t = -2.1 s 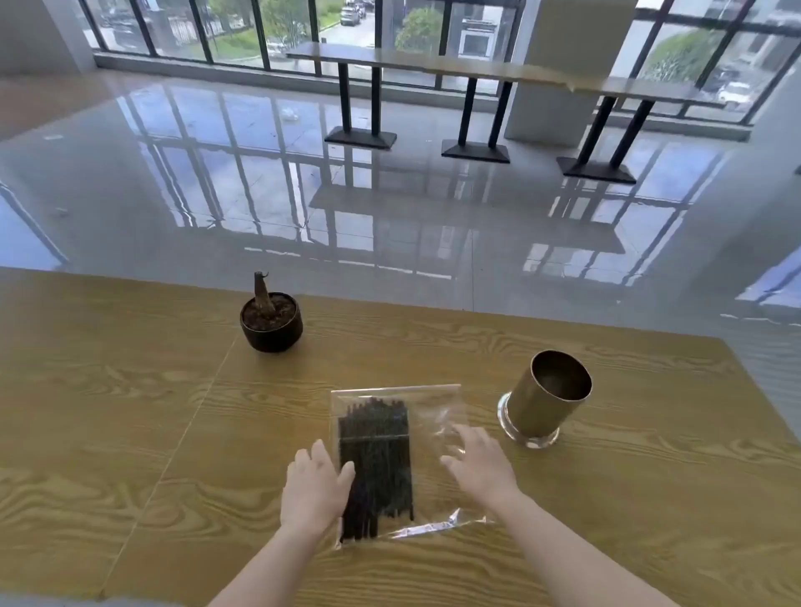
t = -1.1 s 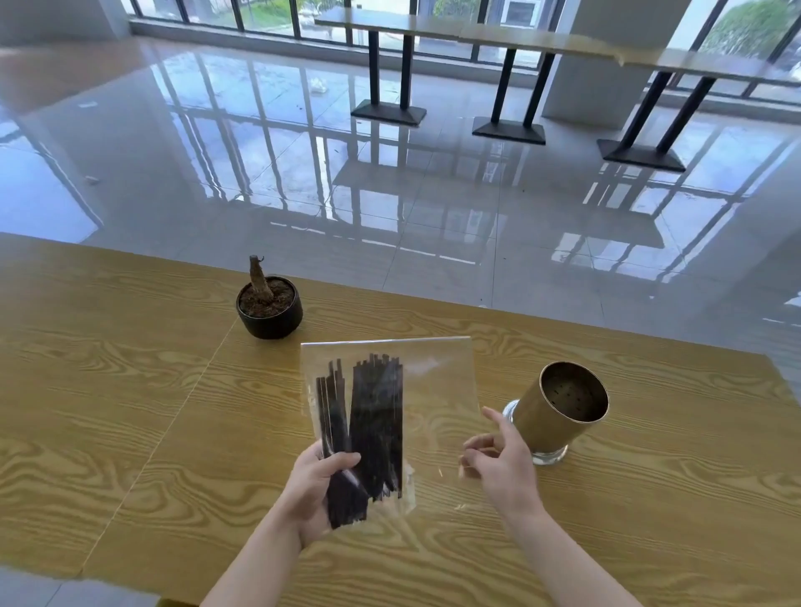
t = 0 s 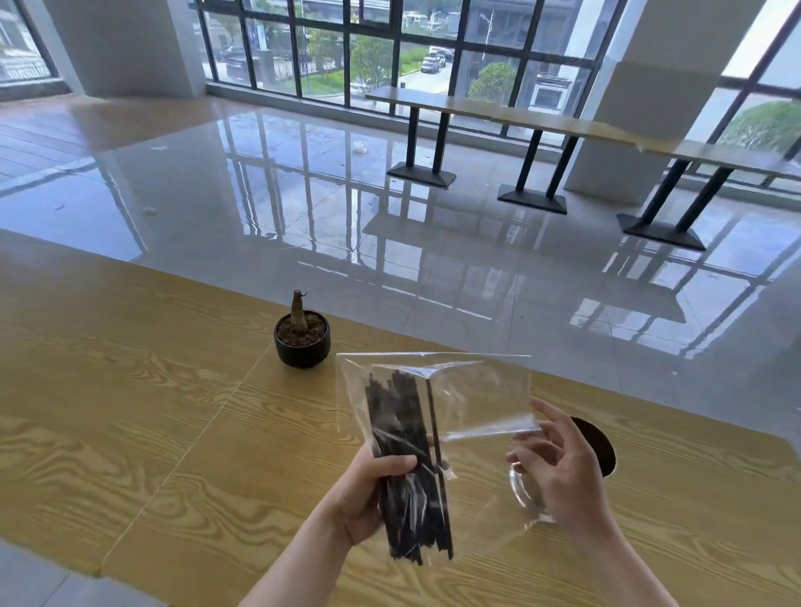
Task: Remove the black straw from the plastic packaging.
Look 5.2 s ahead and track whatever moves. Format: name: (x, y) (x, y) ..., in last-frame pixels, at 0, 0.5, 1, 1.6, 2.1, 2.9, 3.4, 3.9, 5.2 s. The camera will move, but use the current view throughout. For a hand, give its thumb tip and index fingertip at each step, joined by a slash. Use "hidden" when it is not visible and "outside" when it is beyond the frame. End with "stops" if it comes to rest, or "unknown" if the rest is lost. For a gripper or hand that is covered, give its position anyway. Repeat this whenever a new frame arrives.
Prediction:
clear plastic bag: (432, 448) (427, 445) (444, 475) (455, 474) (440, 480) (422, 483) (438, 473) (427, 457) (456, 402)
bundle of black straws: (408, 463) (404, 457) (413, 480) (418, 484) (400, 492) (367, 489) (360, 490) (373, 476) (438, 442)
left hand: (425, 462)/(435, 444) (421, 465)/(423, 436) (431, 481)/(440, 449) (431, 493)/(438, 463) (417, 498)/(420, 468) (380, 503)/(385, 473) (370, 509)/(374, 476) (383, 500)/(384, 464) (460, 462)/(432, 414)
right hand: (514, 454)/(528, 403) (448, 432)/(439, 401) (404, 411)/(411, 405) (442, 379)/(440, 384) (421, 442)/(437, 415) (472, 413)/(473, 407) (539, 339)/(541, 336) (475, 346)/(489, 308) (460, 323)/(474, 332)

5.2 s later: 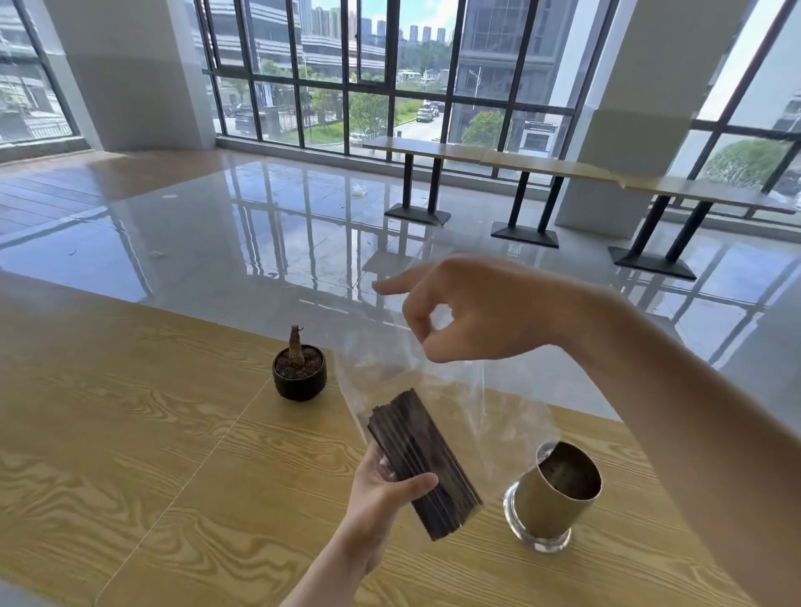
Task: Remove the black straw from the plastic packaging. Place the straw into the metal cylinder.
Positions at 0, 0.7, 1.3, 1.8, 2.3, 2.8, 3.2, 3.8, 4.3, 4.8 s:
clear plastic bag: (432, 419) (408, 391) (453, 375) (560, 401) (684, 465) (722, 433) (730, 437) (772, 459) (773, 475) (776, 485)
bundle of black straws: (423, 463) (430, 440) (464, 439) (571, 488) (689, 542) (766, 532) (764, 536) outside (799, 574) (798, 579)
left hand: (443, 480)/(418, 437) (438, 429)/(429, 396) (448, 409)/(445, 394) (525, 428)/(535, 422) (632, 473)/(619, 454) (568, 383)/(553, 342) (565, 390)/(560, 385) (569, 398)/(581, 390) (574, 372)/(575, 378) (581, 364)/(582, 379)
right hand: (427, 345)/(437, 352) (541, 376)/(542, 352) (639, 399)/(642, 361) (710, 464)/(680, 459) outside/(786, 542) outside outside outside outside outside

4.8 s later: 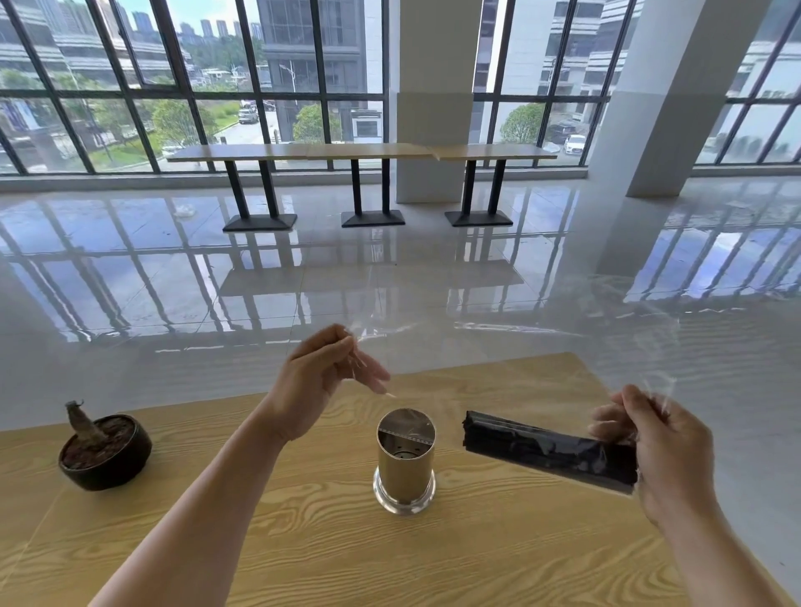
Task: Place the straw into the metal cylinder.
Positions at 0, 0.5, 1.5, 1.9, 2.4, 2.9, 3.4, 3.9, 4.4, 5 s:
clear plastic bag: (513, 388) (520, 393) (532, 379) (512, 364) (520, 356) (495, 368) (506, 385) (492, 368) (471, 357) (463, 339)
bundle of black straws: (551, 451) (572, 453) (590, 441) (556, 435) (557, 430) (545, 438) (554, 457) (517, 432) (479, 420) (453, 416)
left hand: (352, 342)/(358, 355) (373, 356)/(377, 361) (428, 358)/(428, 356) (399, 326)/(411, 331) (403, 335)/(409, 330) (465, 436)/(477, 457) (480, 415)/(505, 428) (482, 406)/(495, 417) (460, 396)/(475, 403) (441, 394)/(475, 399)
right hand: (629, 388)/(613, 401) (654, 391)/(636, 404) (672, 372)/(653, 384) (640, 377)/(620, 390) (644, 374)/(624, 386) (624, 375)/(604, 391) (608, 387)/(598, 402) (573, 349)/(566, 364) (541, 353)/(555, 329) (571, 358)/(567, 360)

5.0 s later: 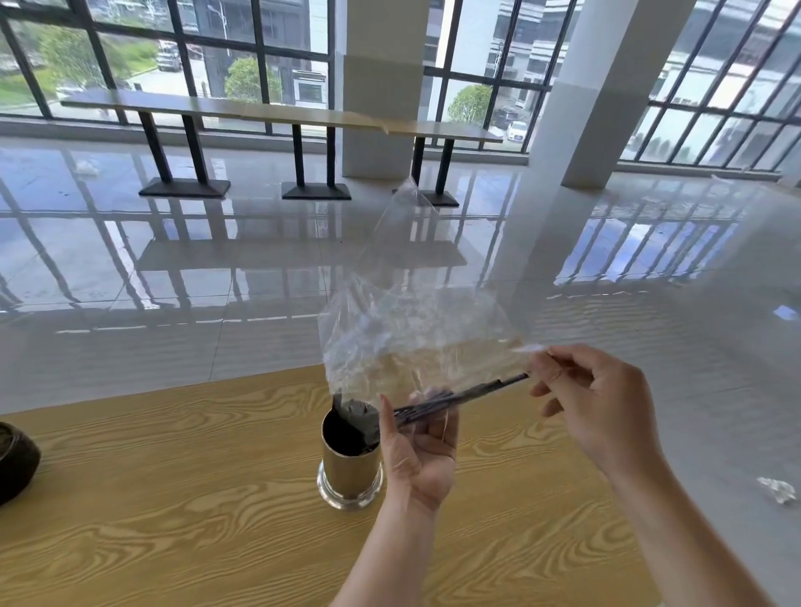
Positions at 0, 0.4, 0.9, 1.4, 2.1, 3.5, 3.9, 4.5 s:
clear plastic bag: (419, 332) (409, 319) (426, 318) (447, 306) (463, 316) (512, 322) (525, 311) (526, 313)
bundle of black straws: (407, 415) (373, 421) (364, 424) (355, 423) (358, 423) (353, 415) (349, 414) (355, 417)
left hand: (393, 390)/(428, 393) (378, 389)/(420, 393) (365, 394)/(410, 391) (361, 401)/(419, 402) (377, 403)/(419, 398) (355, 389)/(375, 396) (366, 406)/(382, 399) (355, 399)/(394, 394)
right hand: (532, 355)/(530, 357) (500, 326)/(497, 329) (508, 313)/(499, 326) (530, 264)/(517, 279) (570, 244)/(553, 266) (656, 247)/(637, 268) (672, 195)/(646, 217) (663, 192)/(639, 212)

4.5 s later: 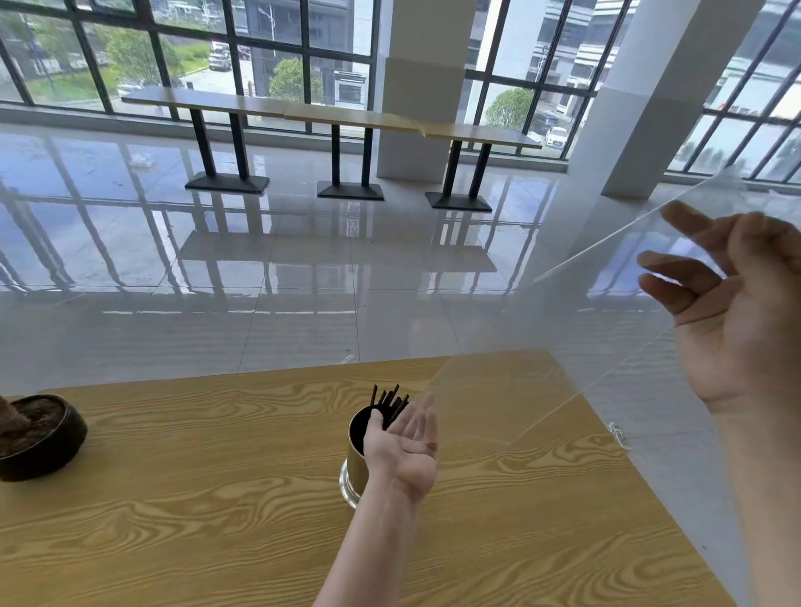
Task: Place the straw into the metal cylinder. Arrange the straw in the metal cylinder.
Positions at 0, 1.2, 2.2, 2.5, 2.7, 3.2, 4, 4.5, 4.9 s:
clear plastic bag: (576, 332) (301, 326) (165, 555) (149, 522) stops
left hand: (385, 404)/(424, 402) (170, 366)/(159, 333) outside (69, 590)/(46, 559) (166, 544)/(157, 510) (362, 420)/(349, 390) (379, 409)/(377, 416) (369, 405)/(370, 394) (370, 398)/(368, 391)
right hand: (745, 213)/(714, 233) (453, 252)/(441, 268) (296, 564)/(299, 551) (296, 553)/(302, 542) (353, 516)/(351, 515) (388, 445)/(431, 410) (381, 409)/(395, 413) (384, 407)/(395, 388) (395, 394)/(399, 377)

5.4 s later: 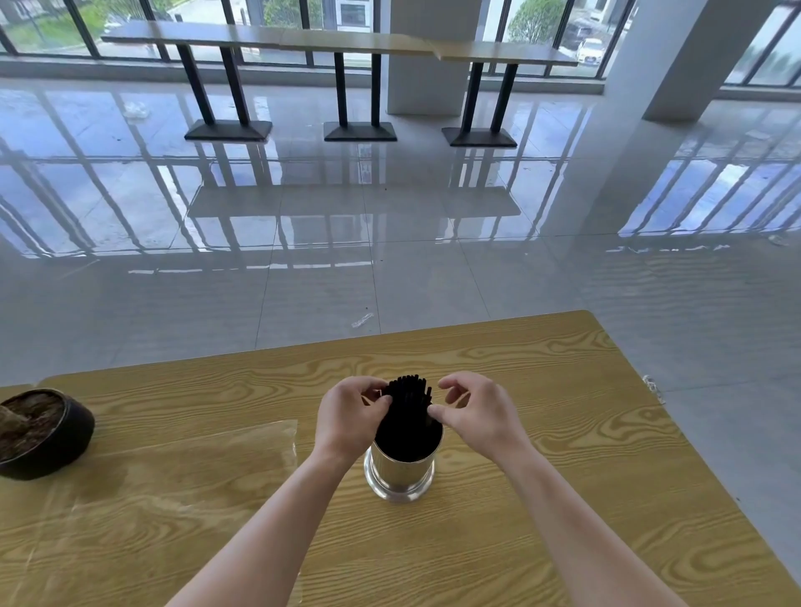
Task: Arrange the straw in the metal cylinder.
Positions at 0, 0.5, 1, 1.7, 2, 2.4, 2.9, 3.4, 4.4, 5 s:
single black straw: hidden hidden hidden hidden (371, 413) (385, 402) (388, 416) (381, 407) (382, 392) (402, 411)
single black straw: hidden hidden hidden (435, 394) (445, 383) (443, 377) (429, 401) (468, 441) (436, 404) (422, 419)
left hand: (388, 398)/(393, 389) (387, 401)/(392, 395) (387, 400)/(393, 397) (390, 397)/(390, 393) (372, 384)/(368, 382) (388, 379)/(387, 369) (416, 356)/(415, 354) (395, 354)/(396, 349) (391, 349)/(392, 338) (399, 352)/(403, 340)
right hand: (432, 409)/(439, 390) (423, 402)/(431, 399) (425, 376)/(425, 362) (437, 369)/(437, 371) (455, 352)/(456, 354) (449, 345)/(450, 343) (403, 334)/(403, 339) (407, 334)/(410, 320) (422, 371)/(424, 359) (397, 356)/(402, 338)

